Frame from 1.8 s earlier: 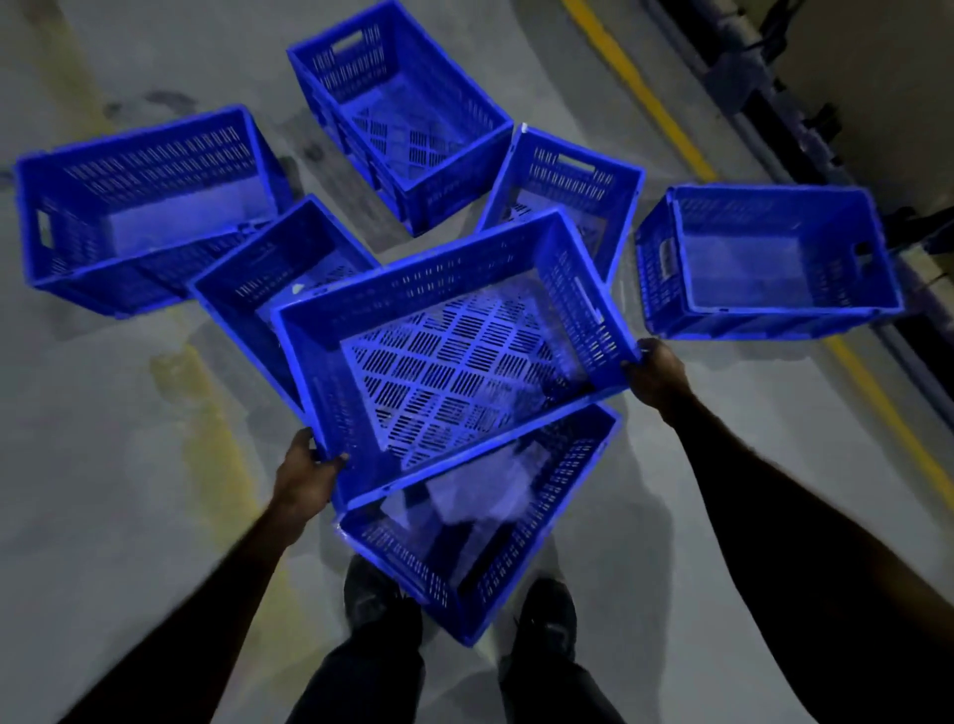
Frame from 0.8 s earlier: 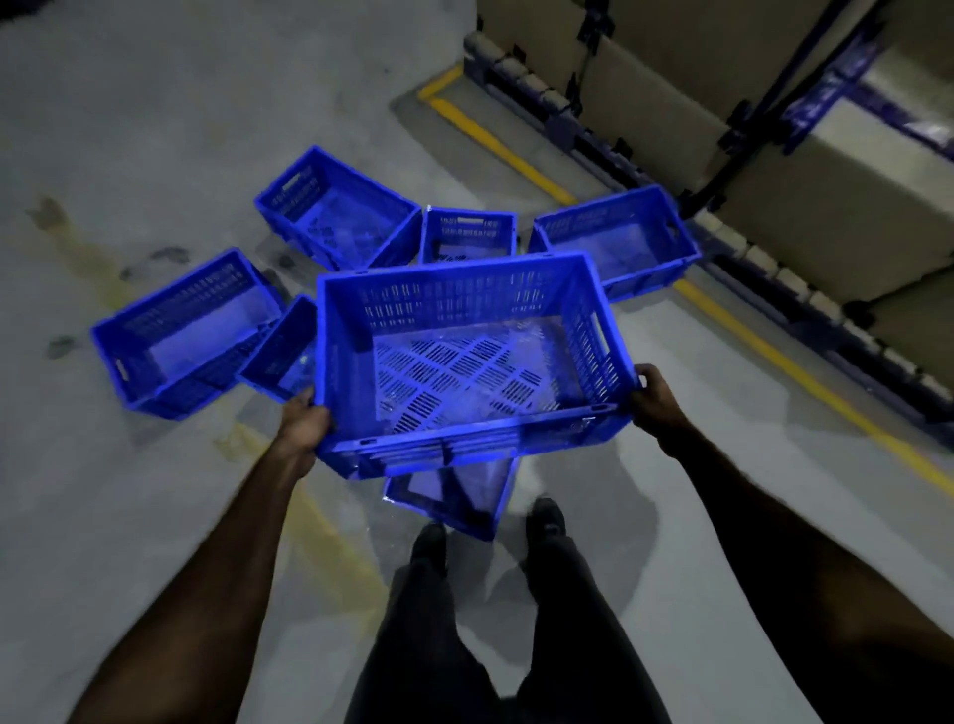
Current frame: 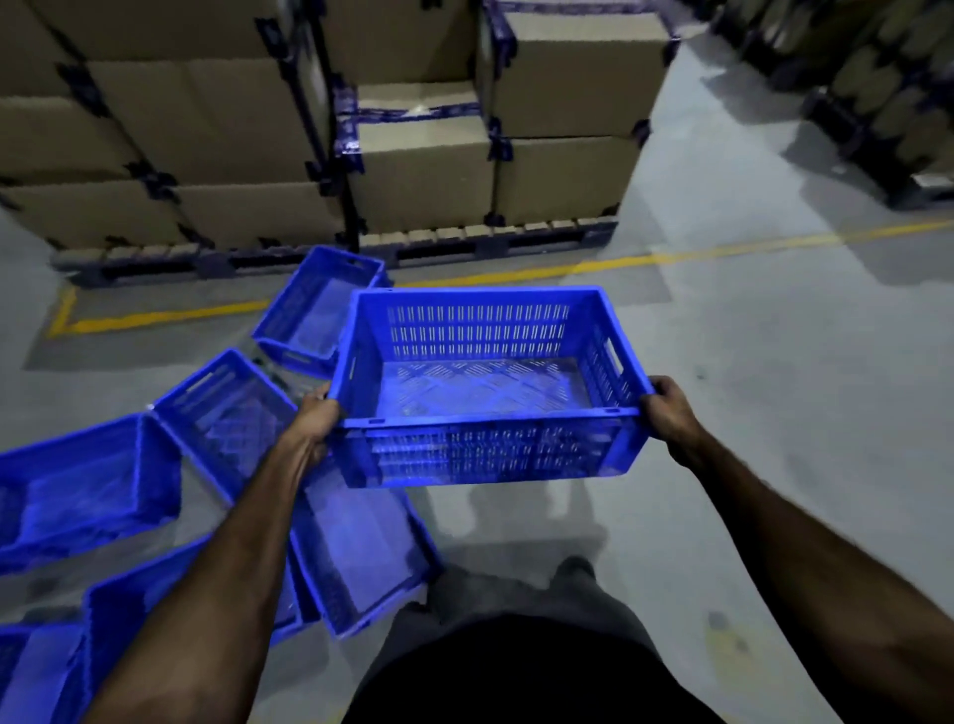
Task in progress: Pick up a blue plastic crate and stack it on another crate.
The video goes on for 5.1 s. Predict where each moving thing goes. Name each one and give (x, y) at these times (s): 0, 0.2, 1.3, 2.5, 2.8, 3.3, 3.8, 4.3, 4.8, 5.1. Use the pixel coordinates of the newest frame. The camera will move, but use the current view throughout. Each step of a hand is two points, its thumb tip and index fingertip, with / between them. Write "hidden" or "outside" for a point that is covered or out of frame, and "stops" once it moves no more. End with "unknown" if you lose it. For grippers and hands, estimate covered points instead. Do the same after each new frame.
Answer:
blue crate with lattice bottom: (489, 385) (533, 372) (594, 311) (564, 285) (560, 294) stops
left hand: (337, 418)/(353, 391) (406, 372)/(422, 350) (525, 265)/(533, 258) (541, 282)/(538, 273) (537, 299)/(535, 288) (539, 304)/(534, 291) (539, 304)/(532, 290) (539, 303)/(529, 294) (579, 282)/(558, 271) (613, 245)/(585, 239)
right hand: (646, 406)/(631, 395) (711, 401)/(699, 382) (734, 257)/(731, 249) (642, 265)/(645, 261) (632, 284)/(635, 278) (633, 289)/(636, 283) (634, 291)/(637, 284) (634, 291)/(639, 288) (648, 275)/(656, 269) (683, 234)/(690, 231)

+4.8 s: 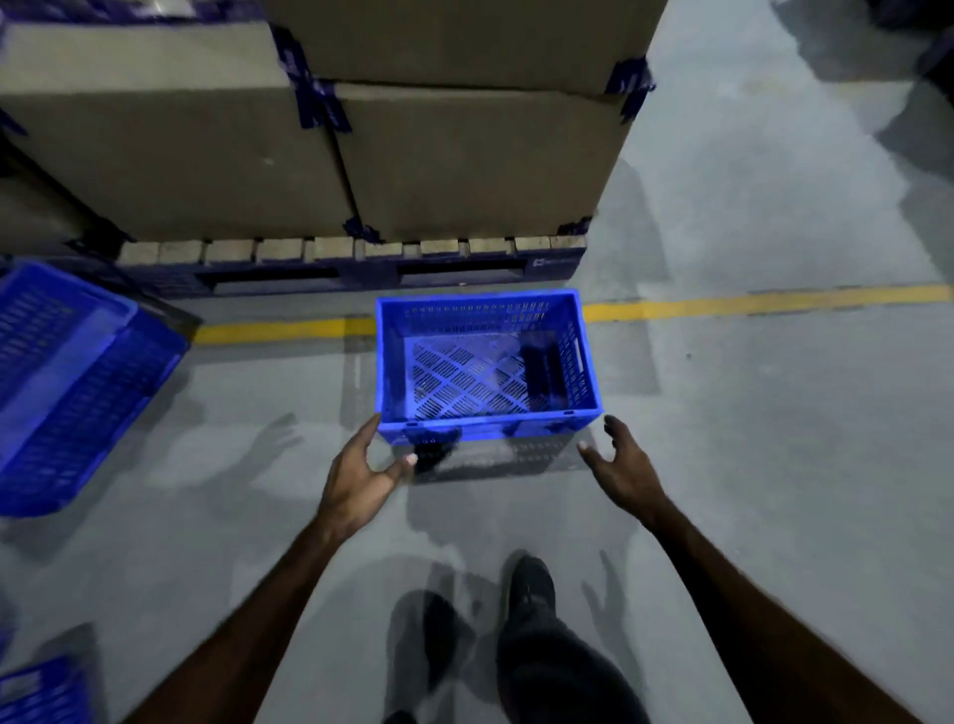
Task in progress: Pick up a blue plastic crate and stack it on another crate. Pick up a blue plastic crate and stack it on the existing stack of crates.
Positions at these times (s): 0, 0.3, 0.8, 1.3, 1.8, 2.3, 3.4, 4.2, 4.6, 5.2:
left hand: (413, 458)/(380, 416) (356, 559)/(309, 476) unknown
right hand: (580, 444)/(605, 420) (637, 494)/(669, 449) outside unknown

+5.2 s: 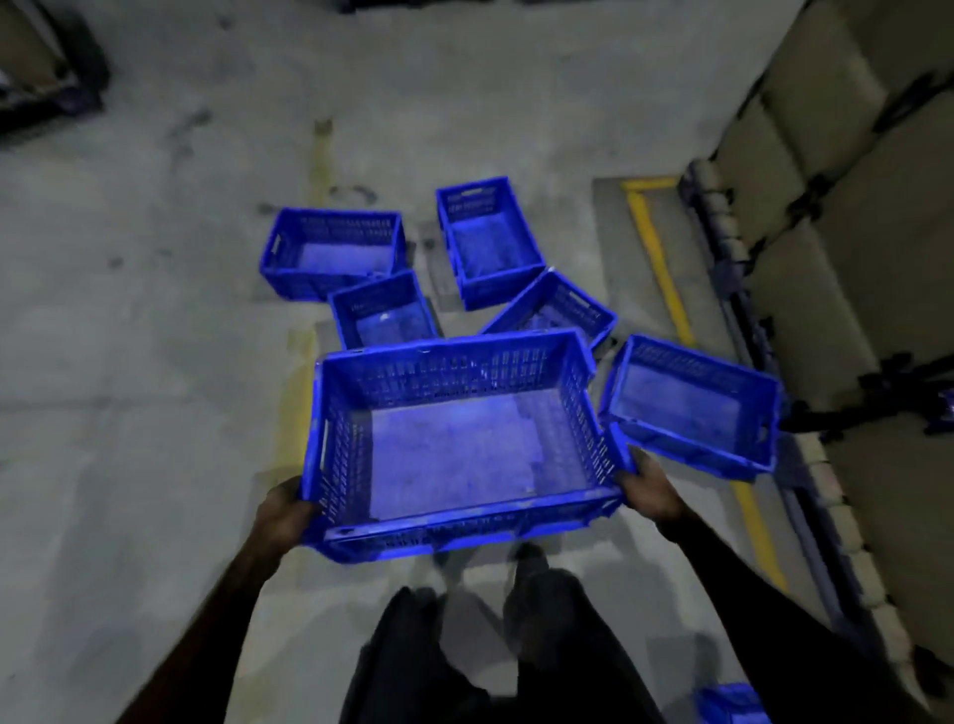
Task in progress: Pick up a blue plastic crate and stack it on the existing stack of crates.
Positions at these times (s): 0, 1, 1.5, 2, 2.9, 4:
blue crate with solid bottom and broken handle: (464, 445) outside outside outside outside outside
left hand: (311, 515)/(324, 501) (507, 553)/(526, 550) outside outside outside outside
right hand: (622, 483)/(608, 463) outside outside outside outside outside

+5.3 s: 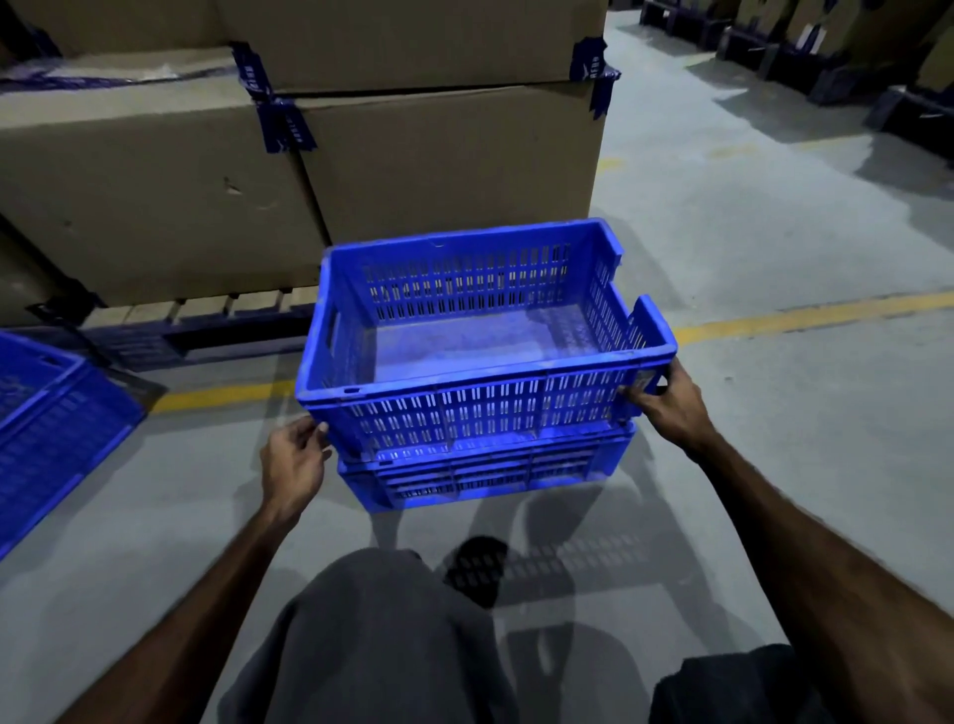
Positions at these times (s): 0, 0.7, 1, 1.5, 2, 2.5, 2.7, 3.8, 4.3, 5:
left hand: (324, 425)/(333, 418) (320, 432)/(331, 427) (320, 430)/(328, 436) (314, 431)/(320, 437) (322, 434)/(331, 438) (324, 437)/(332, 440) (322, 438)/(330, 439) (369, 287)/(367, 281) (473, 234)/(459, 240) (470, 235)/(453, 249)
right hand: (619, 387)/(644, 351) (619, 393)/(647, 356) (616, 388)/(648, 359) (611, 387)/(643, 357) (610, 391)/(641, 361) (614, 395)/(643, 366) (615, 395)/(645, 368) (513, 355)/(526, 354) (435, 375)/(494, 387) (431, 374)/(488, 388)

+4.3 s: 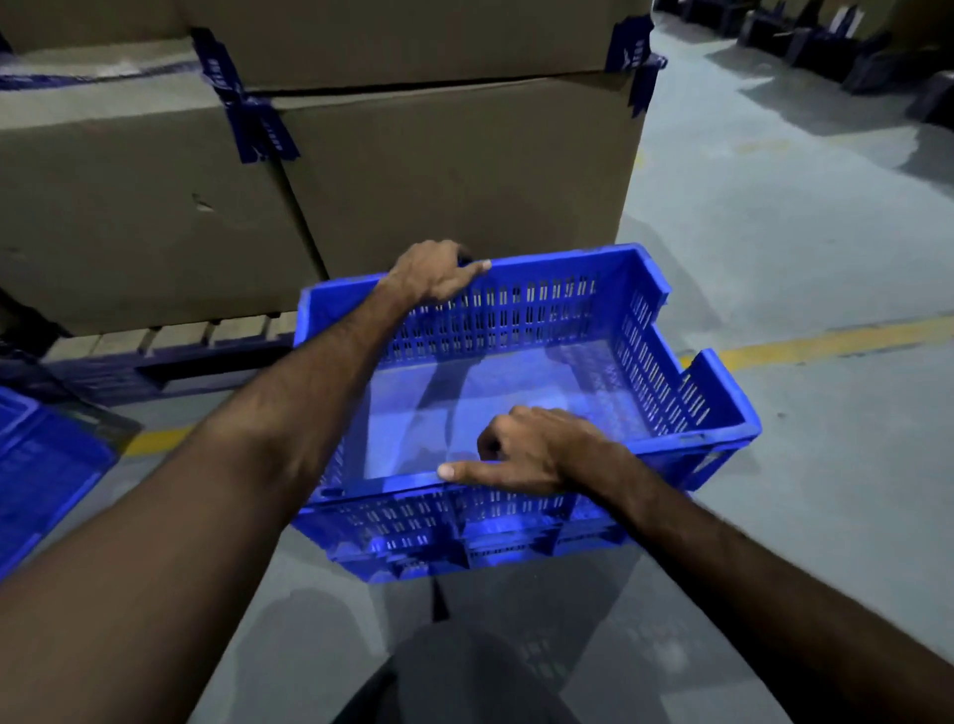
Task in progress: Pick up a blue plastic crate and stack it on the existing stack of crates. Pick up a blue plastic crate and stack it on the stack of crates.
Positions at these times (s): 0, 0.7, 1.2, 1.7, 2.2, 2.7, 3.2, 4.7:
blue crate with solid bottom and broken handle: (514, 396) (509, 393) (504, 399) (492, 400) (489, 395) (490, 392) (499, 397) (499, 397)
left hand: (490, 262)/(472, 266) (486, 261)/(464, 276) (359, 348)/(337, 300) (322, 415)/(303, 387) (312, 413)/(288, 394) (318, 395)/(299, 389) (175, 634)/(157, 556) unknown
right hand: (446, 467)/(522, 470) (441, 467)/(514, 471) (545, 351)/(550, 365) (685, 395)/(703, 397) (692, 398)/(703, 395) (694, 370)/(708, 390) outside/(946, 470) unknown

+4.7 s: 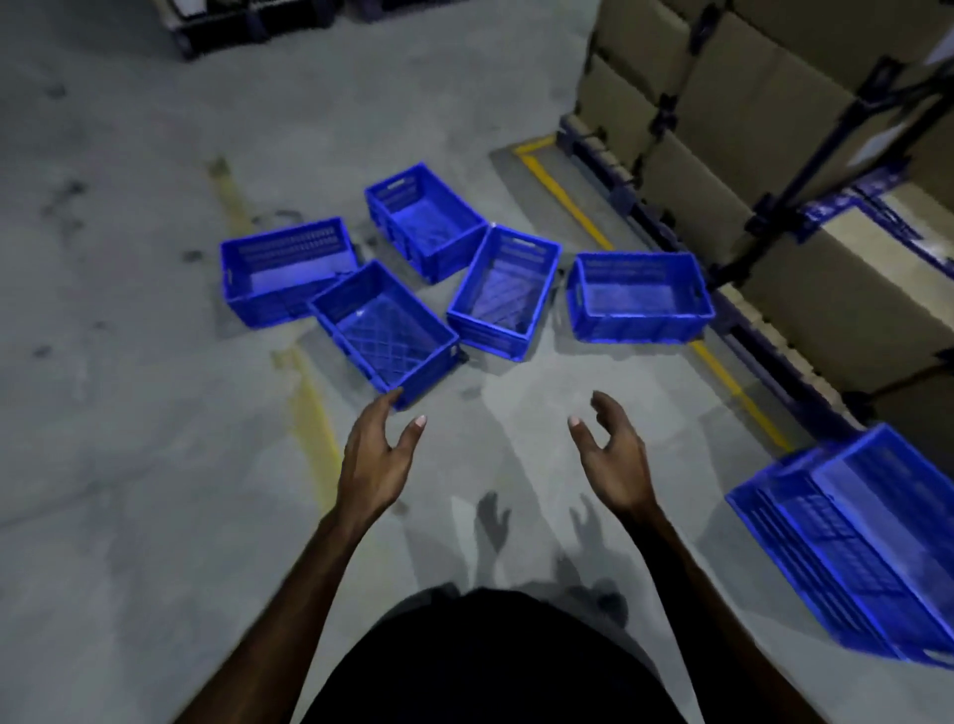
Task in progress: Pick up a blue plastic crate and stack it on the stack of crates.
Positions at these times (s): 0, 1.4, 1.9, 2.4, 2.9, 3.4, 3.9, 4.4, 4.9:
blue lattice-bottom crate with white mark: (383, 331) (383, 331) (383, 331) (383, 331) (381, 325) (361, 271) (350, 219) (347, 229) (347, 307)
left hand: (418, 416)/(397, 391) (299, 197)/(297, 195) (292, 225)/(294, 224) (332, 279)/(330, 278) (320, 292)/(326, 289) (278, 229)/(289, 228) (243, 175)/(257, 164) (271, 153)/(288, 151) (328, 192)/(345, 199)
right hand: (573, 420)/(594, 397) (381, 216)/(407, 224) (361, 268)/(385, 286) (411, 343)/(426, 354) (411, 364)/(416, 366) (402, 316)/(410, 317) (396, 275)/(406, 272) (337, 315)/(358, 305) (259, 432)/(290, 425)

